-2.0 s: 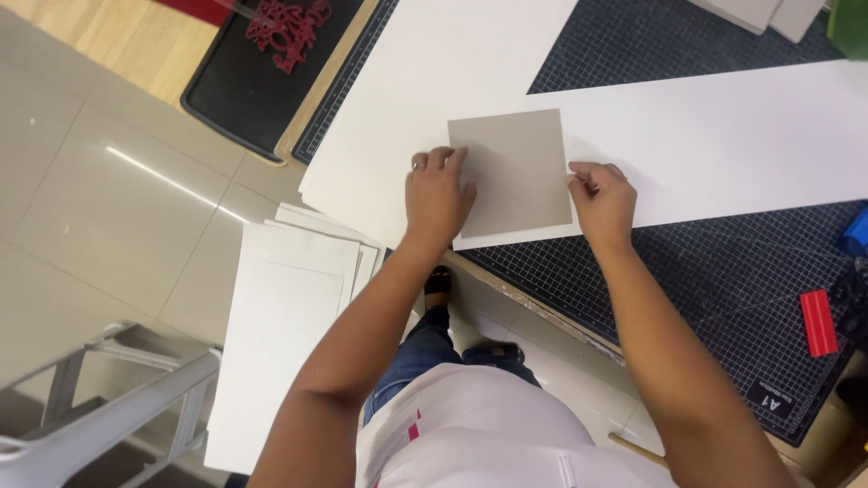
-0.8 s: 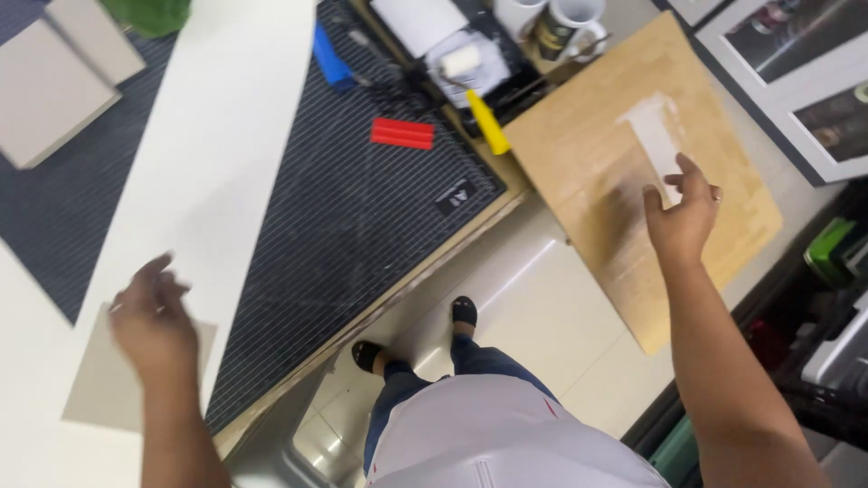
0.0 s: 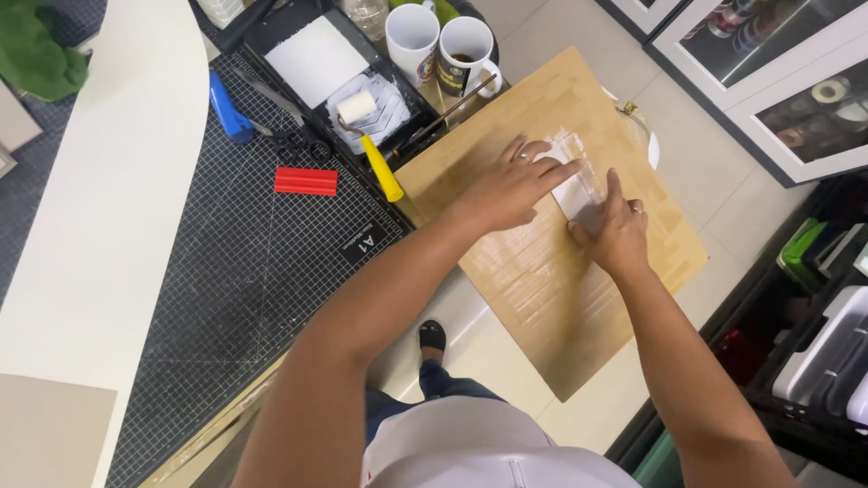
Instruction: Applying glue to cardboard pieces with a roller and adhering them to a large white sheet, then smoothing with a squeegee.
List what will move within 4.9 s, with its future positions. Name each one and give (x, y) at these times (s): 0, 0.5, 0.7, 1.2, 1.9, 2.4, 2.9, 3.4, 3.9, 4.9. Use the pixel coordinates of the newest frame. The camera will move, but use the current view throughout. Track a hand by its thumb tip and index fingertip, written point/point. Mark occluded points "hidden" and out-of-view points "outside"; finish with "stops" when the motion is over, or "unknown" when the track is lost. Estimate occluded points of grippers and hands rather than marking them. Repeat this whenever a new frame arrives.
narrow grey cardboard strip: (571, 190) (584, 202) (598, 182) (318, 238) (36, 375) (65, 357) (72, 353) stops
left hand: (530, 212)/(578, 163) (543, 183)/(610, 154) (549, 200)/(593, 117) (327, 290)/(264, 219) (31, 416)/outside (30, 384)/(8, 379) (28, 384)/(10, 378) (30, 382)/(11, 375) stops
right hand: (572, 230)/(614, 175) (583, 226)/(635, 154) (646, 209)/(702, 181) (336, 303)/(325, 261) (35, 424)/(11, 387) (58, 393)/(38, 365) (68, 389)/(45, 361) (64, 391)/(44, 362) (59, 394)/(42, 365) (68, 389)/(47, 362)

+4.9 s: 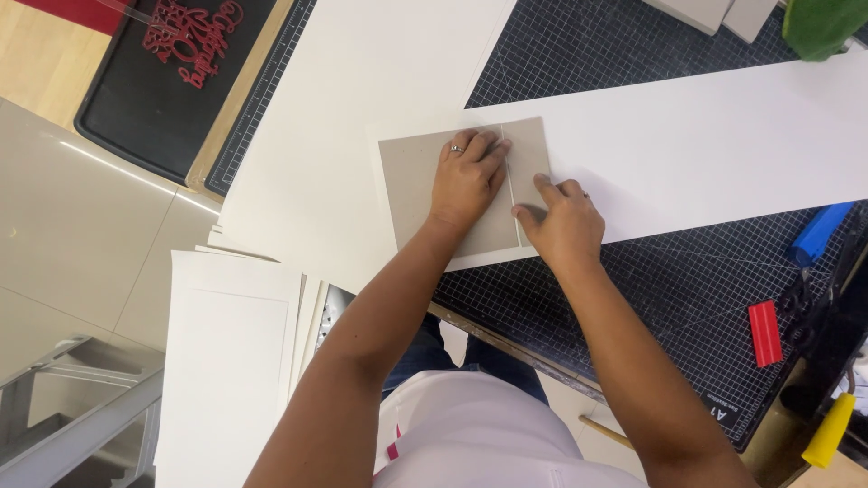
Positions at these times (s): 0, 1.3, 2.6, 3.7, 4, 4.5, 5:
left hand: (500, 157)/(507, 145) (500, 158)/(509, 145) (514, 167)/(509, 143) stops
right hand: (519, 211)/(537, 178) (522, 213)/(538, 179) (523, 213)/(536, 181) (537, 251)/(527, 247) stops

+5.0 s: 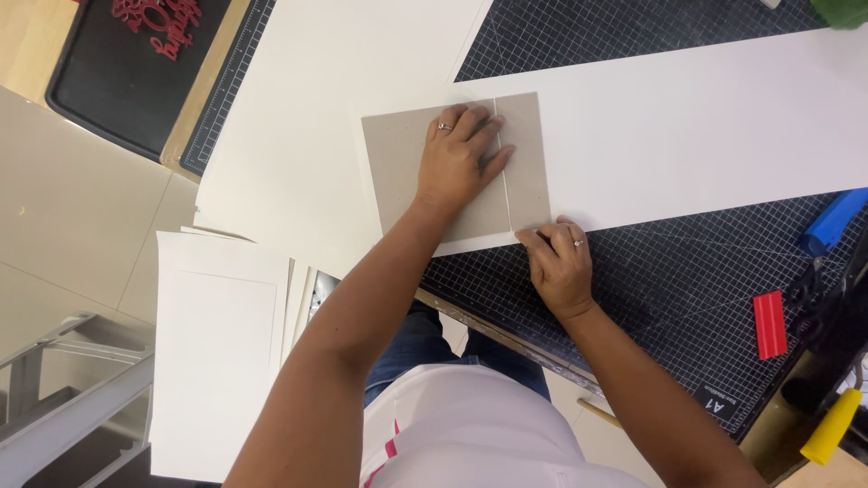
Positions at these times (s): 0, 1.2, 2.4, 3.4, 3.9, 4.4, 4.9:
left hand: (507, 149)/(501, 120) (508, 148)/(502, 120) (514, 179)/(506, 136) (513, 179)/(503, 139) (512, 179)/(502, 140) (515, 221)/(504, 146) (490, 263)/(496, 187)
right hand: (528, 236)/(518, 232) (523, 235)/(520, 232) (537, 167)/(547, 138) (540, 158)/(549, 134) (542, 157)/(545, 137) (517, 132)/(510, 99) (683, 220)/(720, 231)

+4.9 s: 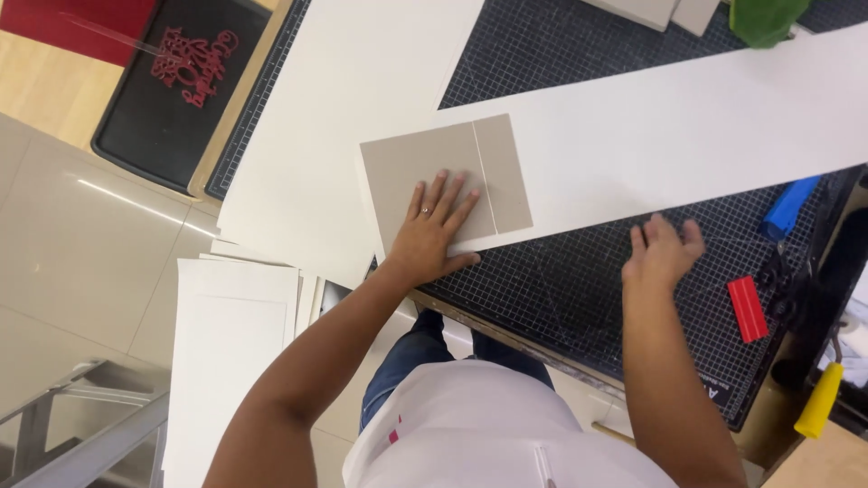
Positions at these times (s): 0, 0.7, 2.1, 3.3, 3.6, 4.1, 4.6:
long white paper sheet: (631, 141) (635, 134) (664, 140) (601, 148) stops
red plastic squeegee: (747, 309) (747, 309) (747, 309) (502, 202) (555, 147) (555, 133) (511, 116)
left hand: (482, 262)/(481, 193) (515, 258)/(507, 195) (461, 197)/(469, 160) (485, 235)/(472, 190) (460, 254)/(437, 204) (453, 265)/(433, 214) (482, 252)/(461, 201)
right hand: (655, 218)/(691, 226) (630, 181)/(632, 198) (792, 202)/(808, 178) (504, 212)/(519, 180) (541, 162)/(554, 139) (555, 143)/(567, 123) (519, 126)/(519, 116)

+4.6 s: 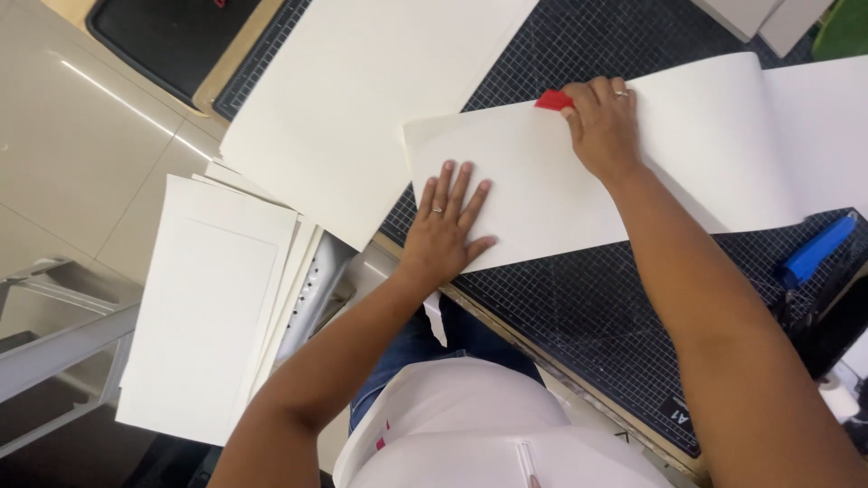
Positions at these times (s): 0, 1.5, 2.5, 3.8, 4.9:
red plastic squeegee: (559, 100) (478, 221) (480, 211) (447, 256) (525, 248)
left hand: (497, 240)/(487, 181) (482, 303)/(469, 255) (494, 319)/(481, 272) (471, 335)/(475, 288) (456, 339)/(470, 296)
right hand: (564, 113)/(566, 102) (484, 214)/(478, 205) (490, 206)/(488, 202) (457, 252)/(453, 247) (542, 245)/(531, 237)

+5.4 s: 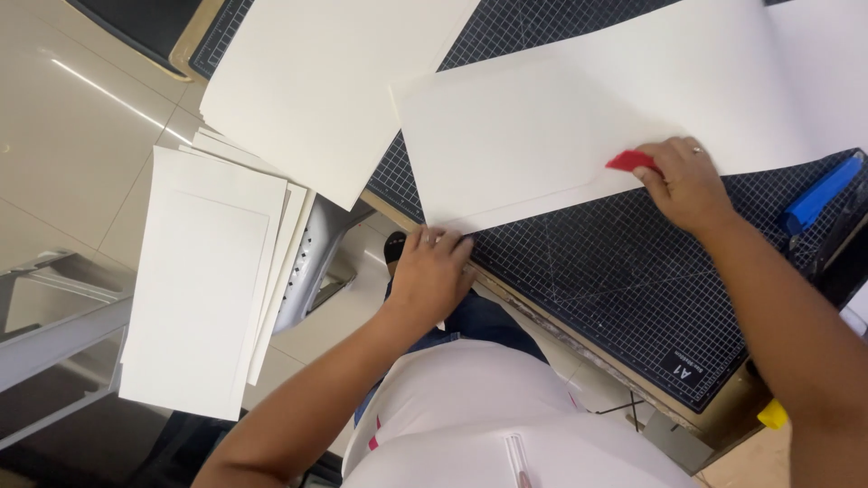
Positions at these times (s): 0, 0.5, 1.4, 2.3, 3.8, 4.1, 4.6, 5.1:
red plastic squeegee: (632, 161) (538, 64) (560, 169) (559, 64) (596, 102) (625, 169) (557, 74) (585, 143)
left hand: (475, 267)/(470, 241) (528, 191)/(515, 139) (524, 147)/(517, 100) (526, 148)/(518, 100) (563, 140)/(550, 86) (556, 137)/(544, 86) (527, 138)/(512, 90) (527, 137)/(513, 89)
right hand: (636, 168)/(633, 152) (547, 74)/(547, 57) (552, 172)/(570, 172) (557, 69)/(573, 70) (590, 106)/(608, 102) (618, 177)/(627, 165) (567, 85)/(561, 70) (585, 155)/(580, 140)

